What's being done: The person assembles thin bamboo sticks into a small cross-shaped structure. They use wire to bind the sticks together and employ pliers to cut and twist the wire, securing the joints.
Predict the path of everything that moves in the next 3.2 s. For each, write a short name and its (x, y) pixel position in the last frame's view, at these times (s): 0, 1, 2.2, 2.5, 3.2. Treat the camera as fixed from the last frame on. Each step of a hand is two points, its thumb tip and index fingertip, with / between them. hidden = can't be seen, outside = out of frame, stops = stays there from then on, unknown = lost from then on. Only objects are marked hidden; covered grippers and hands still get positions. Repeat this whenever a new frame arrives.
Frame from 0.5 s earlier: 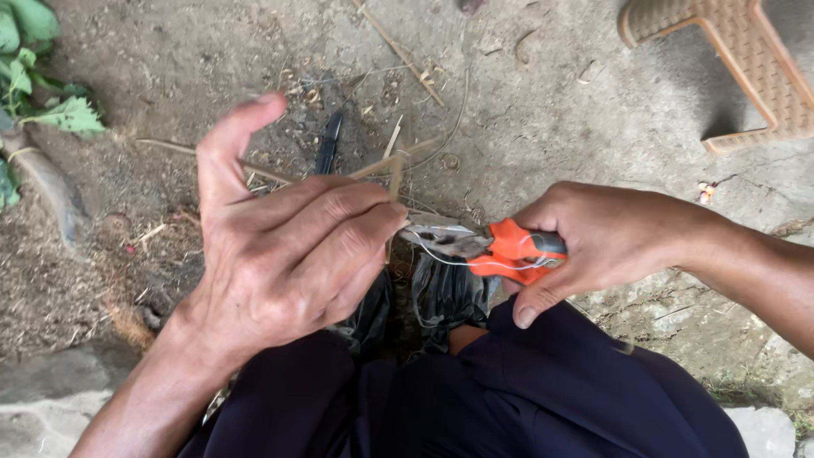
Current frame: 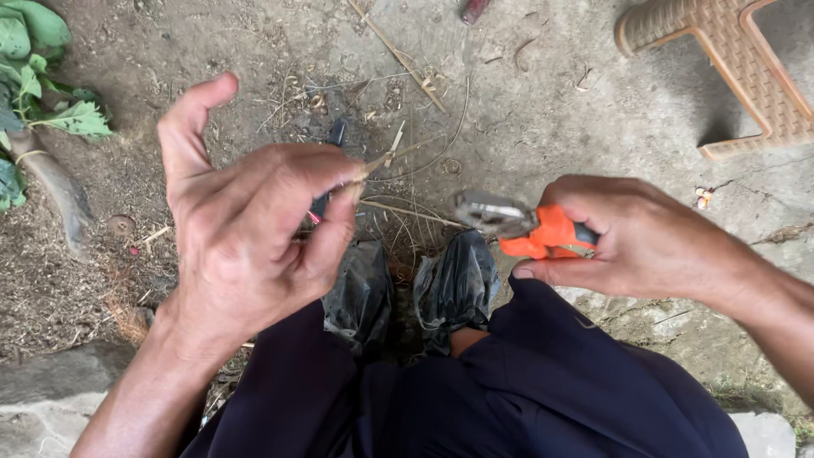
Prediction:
bamboo stick frame: (379, 163) (252, 92) (271, 83) (201, 80) (187, 61)
thin curved wire: (459, 125) (459, 125) (459, 125) (446, 144) (383, 179)
left hand: (353, 174)/(352, 175) outside (238, 83)/(267, 76) (172, 68)/(196, 81) (185, 68)/(199, 73)
right hand: (532, 271)/(548, 240) (447, 122)/(451, 78) (426, 39)/(414, 41) (445, 131)/(436, 134) (394, 181)/(383, 176)

